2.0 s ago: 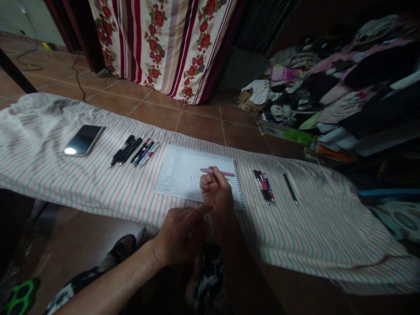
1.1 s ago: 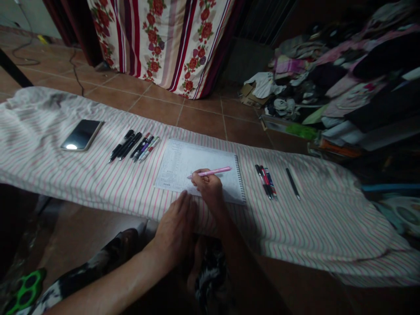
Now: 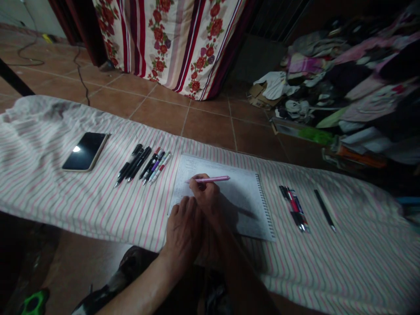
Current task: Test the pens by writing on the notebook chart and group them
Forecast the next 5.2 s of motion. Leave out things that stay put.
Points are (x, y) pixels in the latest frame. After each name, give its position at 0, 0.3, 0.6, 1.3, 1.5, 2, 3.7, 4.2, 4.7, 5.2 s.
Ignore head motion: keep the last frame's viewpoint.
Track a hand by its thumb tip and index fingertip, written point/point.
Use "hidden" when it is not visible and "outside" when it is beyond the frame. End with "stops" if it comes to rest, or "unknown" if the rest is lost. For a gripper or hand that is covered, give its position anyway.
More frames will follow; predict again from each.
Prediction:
pink pen: (209, 179) (221, 180) (224, 186) (220, 192) (219, 193) (218, 193) hidden (350, 217) (339, 214) (342, 217)
left hand: (199, 217)/(204, 204) (197, 219)/(200, 210) (198, 225)/(201, 213) (200, 232)/(203, 223) (199, 231)/(203, 225) (199, 231)/(202, 223) (218, 252)/(224, 239) (214, 250)/(222, 233) (213, 250)/(222, 233) (221, 247)/(225, 239)
right hand: (193, 179)/(194, 182) (203, 181)/(203, 184) (205, 189)/(205, 192) (201, 194)/(201, 197) stops

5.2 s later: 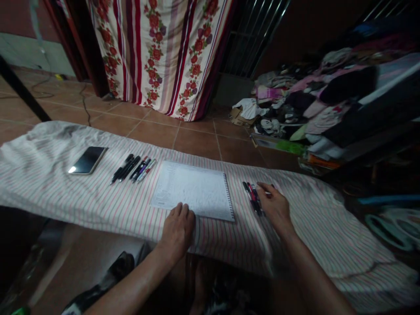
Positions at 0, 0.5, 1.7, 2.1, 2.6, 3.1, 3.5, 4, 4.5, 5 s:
black pen barrel: (130, 167) (130, 167) (130, 167) (130, 167) (132, 169) (149, 166) (177, 177) (167, 181) (164, 189) (165, 192)
left hand: (189, 221)/(193, 217) (161, 193)/(164, 190) (145, 185)/(149, 185) (129, 181)/(130, 177) (125, 180)/(124, 180) (145, 178)/(147, 182) (173, 194)/(174, 203) (174, 188)/(172, 185) unknown
right hand: (259, 189)/(257, 185) (182, 195)/(180, 192) (171, 192)/(170, 190) (172, 192)/(170, 191) (171, 192)/(169, 191) (171, 188)/(170, 186) (174, 186)/(171, 187) (178, 189)/(176, 185) (185, 184)/(182, 184) (188, 184)/(185, 185)

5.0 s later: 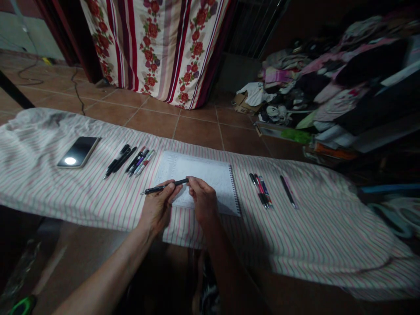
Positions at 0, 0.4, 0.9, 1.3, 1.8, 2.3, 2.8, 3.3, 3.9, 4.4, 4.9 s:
small pen tip cone: hidden hidden hidden hidden hidden hidden (190, 181) (190, 180) (192, 180) (196, 180) (203, 183)
right hand: (190, 178)/(186, 179) (190, 178)/(185, 176) (189, 177)/(187, 181) (191, 176)/(188, 182) (192, 176)/(188, 178) (191, 178)/(189, 179) (192, 179)/(190, 180) (193, 178)/(190, 176) (196, 176)/(193, 176) (199, 178)/(197, 176) (207, 183)/(205, 182)

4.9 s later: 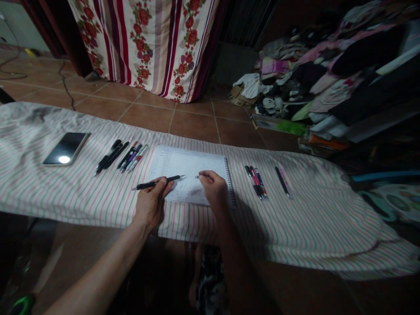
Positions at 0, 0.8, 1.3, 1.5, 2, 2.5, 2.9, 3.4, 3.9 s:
black pen barrel: (157, 182) (161, 183) (160, 184) (160, 184) (158, 183) (158, 184) (153, 184) (142, 183) (142, 183)
thin ink refill: (182, 176) (185, 177) (185, 178) (185, 178) (184, 175) (182, 177) (184, 176) (195, 170) (181, 172)
left hand: (165, 180)/(165, 179) (169, 181)/(167, 181) (168, 182)/(167, 181) (169, 181)/(167, 181) (167, 180)/(166, 180) (167, 181)/(165, 180) (162, 181)/(160, 180) (149, 181)/(149, 180) (151, 180)/(150, 180)
right hand: (202, 177)/(200, 175) (205, 180)/(203, 178) (203, 180)/(204, 176) (202, 180)/(203, 175) (193, 174)/(189, 176) (185, 174)/(185, 177) (195, 171)/(195, 173) (205, 168)/(206, 170) (188, 180)/(184, 176)

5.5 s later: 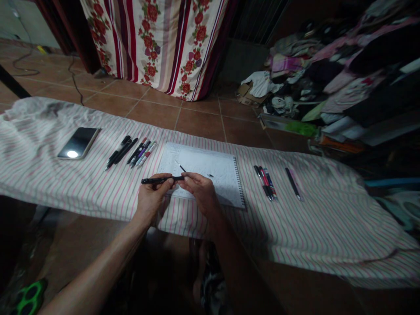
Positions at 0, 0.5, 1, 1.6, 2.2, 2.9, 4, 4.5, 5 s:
black pen barrel: (163, 179) (181, 174) (173, 181) (162, 178) (156, 180) (161, 179) (172, 186) stops
thin ink refill: (184, 170) (184, 170) (184, 170) (186, 172) (185, 170) (188, 163) (209, 169) (207, 173) (205, 175)
left hand: (175, 180)/(170, 176) (165, 174)/(161, 164) (175, 189)/(176, 180) (166, 182)/(165, 180) (160, 185)/(159, 182) (163, 184)/(163, 182) (174, 190)/(175, 184) (175, 191)/(178, 185) (174, 191)/(178, 186)
right hand: (185, 177)/(183, 175) (196, 171)/(195, 170) (192, 170)/(187, 167) (192, 177)/(191, 176) (194, 175)/(192, 176) (197, 166)/(199, 166) (224, 169)/(224, 168) (219, 171)/(221, 171) (218, 172)/(220, 172)

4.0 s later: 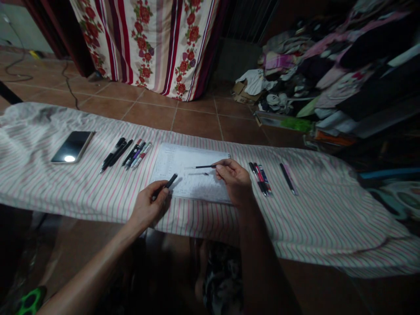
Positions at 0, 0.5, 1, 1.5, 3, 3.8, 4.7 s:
small pen tip cone: (206, 174) (206, 174) (206, 174) (206, 174) (206, 174) (207, 174) (199, 169)
thin ink refill: (203, 167) (200, 171) (199, 173) (197, 178) (183, 172) (185, 172) (187, 174)
left hand: (169, 190)/(170, 184) (169, 190)/(173, 185) (168, 191)/(173, 186) (170, 194)/(177, 190) (175, 188)/(175, 185) (176, 189)/(176, 186) (178, 189)/(178, 187)
right hand: (217, 167)/(218, 166) (212, 169)/(214, 168) (211, 170)/(213, 170) (208, 172)/(209, 171) (211, 170)/(210, 168) (209, 176)/(204, 172) (201, 169)/(201, 164)

